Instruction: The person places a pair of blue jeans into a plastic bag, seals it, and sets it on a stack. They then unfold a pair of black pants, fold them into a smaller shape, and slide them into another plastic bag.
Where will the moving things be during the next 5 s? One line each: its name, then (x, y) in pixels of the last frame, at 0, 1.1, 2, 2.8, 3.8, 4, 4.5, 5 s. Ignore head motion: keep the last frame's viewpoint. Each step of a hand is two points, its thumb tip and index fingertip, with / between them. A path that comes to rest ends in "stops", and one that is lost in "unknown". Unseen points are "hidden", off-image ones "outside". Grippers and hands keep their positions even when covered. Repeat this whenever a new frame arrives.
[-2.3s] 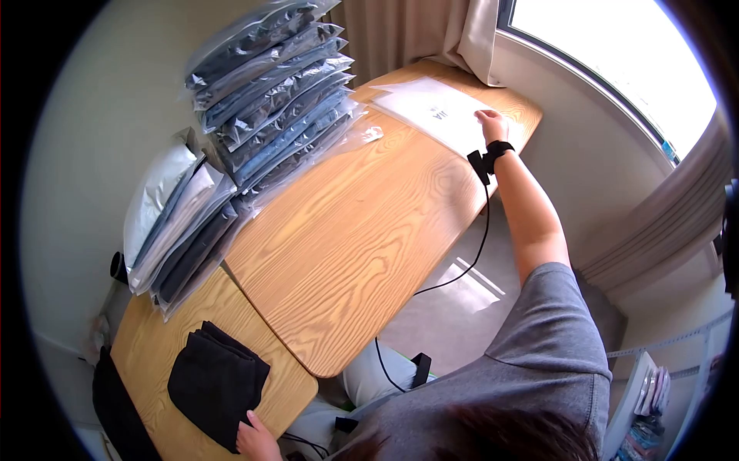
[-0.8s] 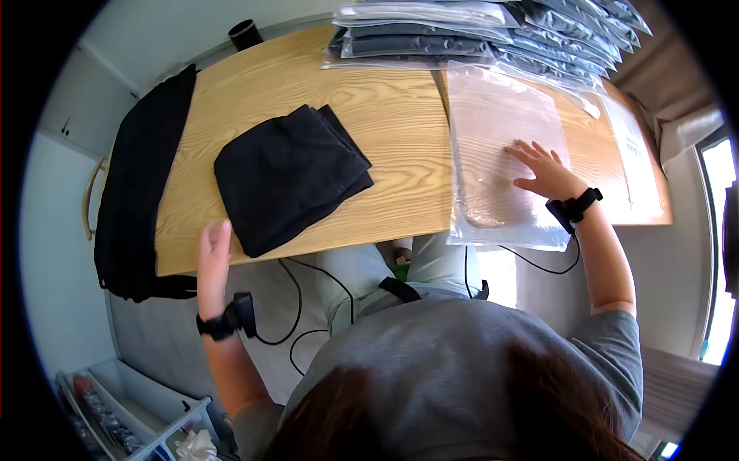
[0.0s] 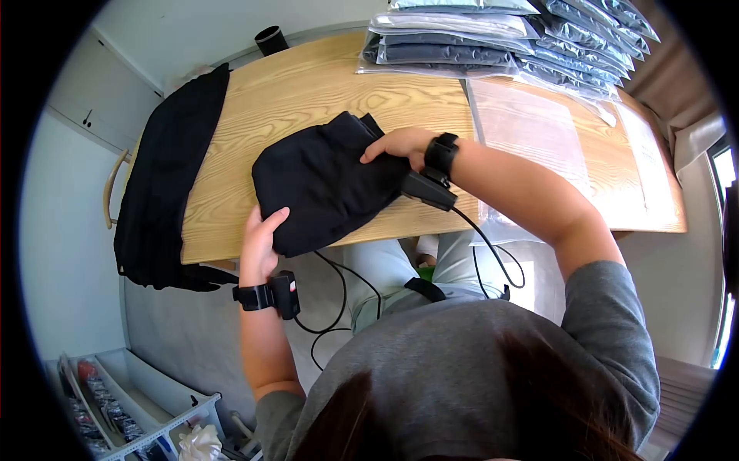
folded black pants: (327, 184) (432, 182) (585, 200) (560, 181) (514, 181) (469, 189) (381, 219) (375, 194)
clear plastic zip bag: (529, 156) (529, 156) (467, 143) (311, 155) (310, 158) (308, 156) (303, 141) (301, 135)
left hand: (288, 205)/(283, 192) (451, 192)/(459, 171) (398, 118)/(400, 121) (220, 171)/(214, 170) (299, 229)/(307, 213) (299, 227)/(309, 199) (293, 224)/(301, 161) (339, 194)/(345, 139)
right hand: (358, 155)/(368, 160) (485, 176)/(471, 173) (613, 217)/(607, 201) (584, 199)/(576, 185) (534, 201)/(528, 187) (490, 214)/(487, 195) (403, 227)/(395, 210) (375, 184)/(376, 168)

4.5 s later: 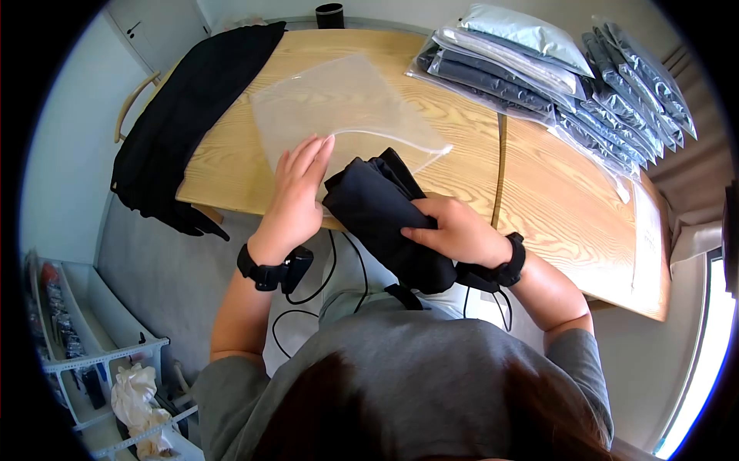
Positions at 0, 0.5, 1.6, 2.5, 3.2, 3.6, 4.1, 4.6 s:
folded black pants: (387, 217) (389, 192) (362, 143) (309, 107) (304, 127) (313, 132) stops
clear plastic zip bag: (344, 118) (346, 110) (351, 138) (327, 126) (325, 167) (338, 174) stops
left hand: (303, 193)/(334, 136) (360, 180)/(385, 129) (363, 222)/(392, 187) (351, 233)/(369, 203) (272, 261)/(272, 232) (258, 192)/(261, 208) (328, 310)/(331, 316) (328, 310)/(333, 316)
right hand: (408, 230)/(406, 212) (396, 182)/(400, 167) (369, 201)/(359, 164) (299, 167)/(293, 133) (401, 265)/(384, 262) (378, 128)/(394, 140) (382, 133)/(392, 141) (372, 137)/(397, 149)

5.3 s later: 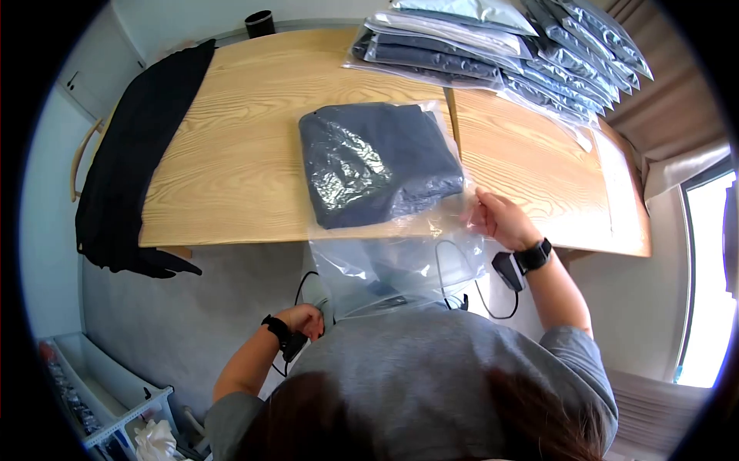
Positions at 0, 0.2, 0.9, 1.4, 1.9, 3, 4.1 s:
folded black pants: (379, 163) (380, 163) (380, 163) (380, 163) (380, 163) (387, 79) (381, 165)
clear plastic zip bag: (390, 205) (391, 206) (391, 206) (391, 206) (391, 206) (400, 81) (383, 163)
left hand: (315, 317)/(320, 325) (302, 300)/(307, 304) (322, 238)/(339, 207) (322, 237)/(338, 208) (327, 247)/(339, 216) (256, 13)/(284, 30) (301, 154)/(319, 202)
right hand: (478, 188)/(470, 201) (495, 214)/(495, 193) unknown

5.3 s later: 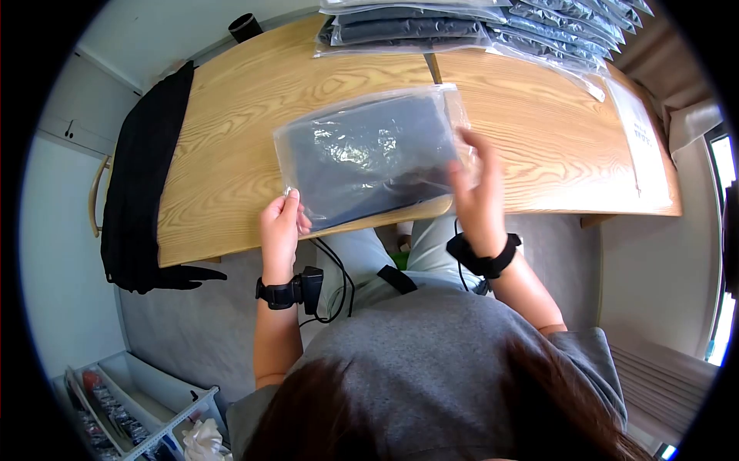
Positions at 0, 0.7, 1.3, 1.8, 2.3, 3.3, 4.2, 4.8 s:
left hand: (295, 186)/(300, 204) (365, 196)/(368, 143) unknown
right hand: (451, 159)/(465, 131) (383, 175)/(379, 136) (385, 176)/(382, 142) (384, 180)/(383, 145) unknown

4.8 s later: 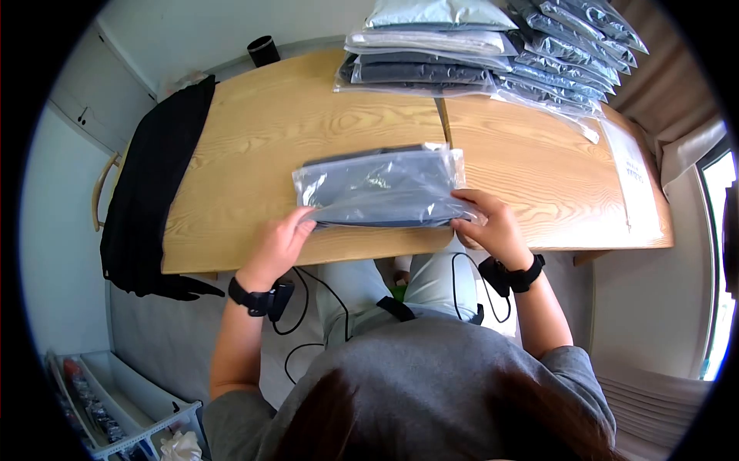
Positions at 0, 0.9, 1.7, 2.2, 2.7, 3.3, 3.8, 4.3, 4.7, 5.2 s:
folded black pants: (381, 188) (347, 164) (369, 194) (364, 194) outside outside outside stops
clear plastic zip bag: (381, 188) (347, 164) (369, 194) (365, 194) outside outside outside stops
left hand: (313, 224)/(310, 209) (284, 199)/(280, 193) (315, 240)/(305, 204) (302, 231)/(291, 200) outside outside (266, 60)/(268, 41) (162, 180)/(159, 163) (164, 192)/(165, 180) (162, 199)/(162, 189)
right hand: (457, 230)/(456, 191) (435, 169)/(444, 156) (437, 224)/(444, 184) (432, 195)/(427, 185) outside outside unknown

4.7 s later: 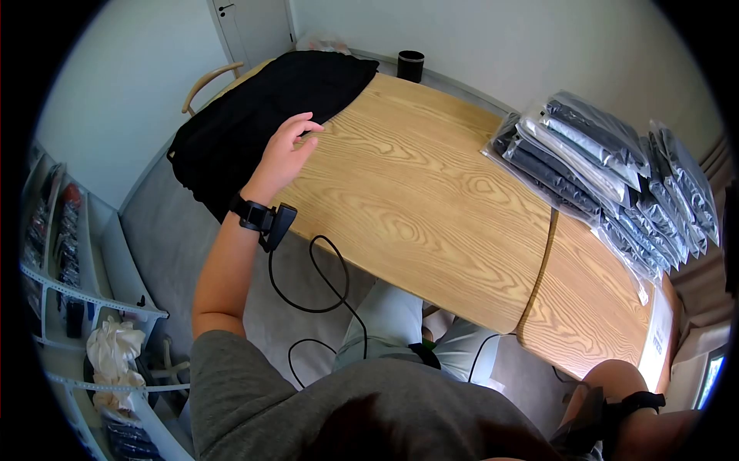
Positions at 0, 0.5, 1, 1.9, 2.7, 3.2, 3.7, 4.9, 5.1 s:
black pants with elastic waistband: (252, 121) (252, 121) (263, 111) (367, 194) (361, 203) (317, 217) (311, 196) (221, 434) (232, 366)
left hand: (313, 136)/(320, 126) (295, 138)/(300, 129) (271, 141)/(267, 129) (388, 223)/(390, 215) (340, 127)/(333, 115) (261, 239)/(275, 170) (194, 238)/(203, 205) unknown

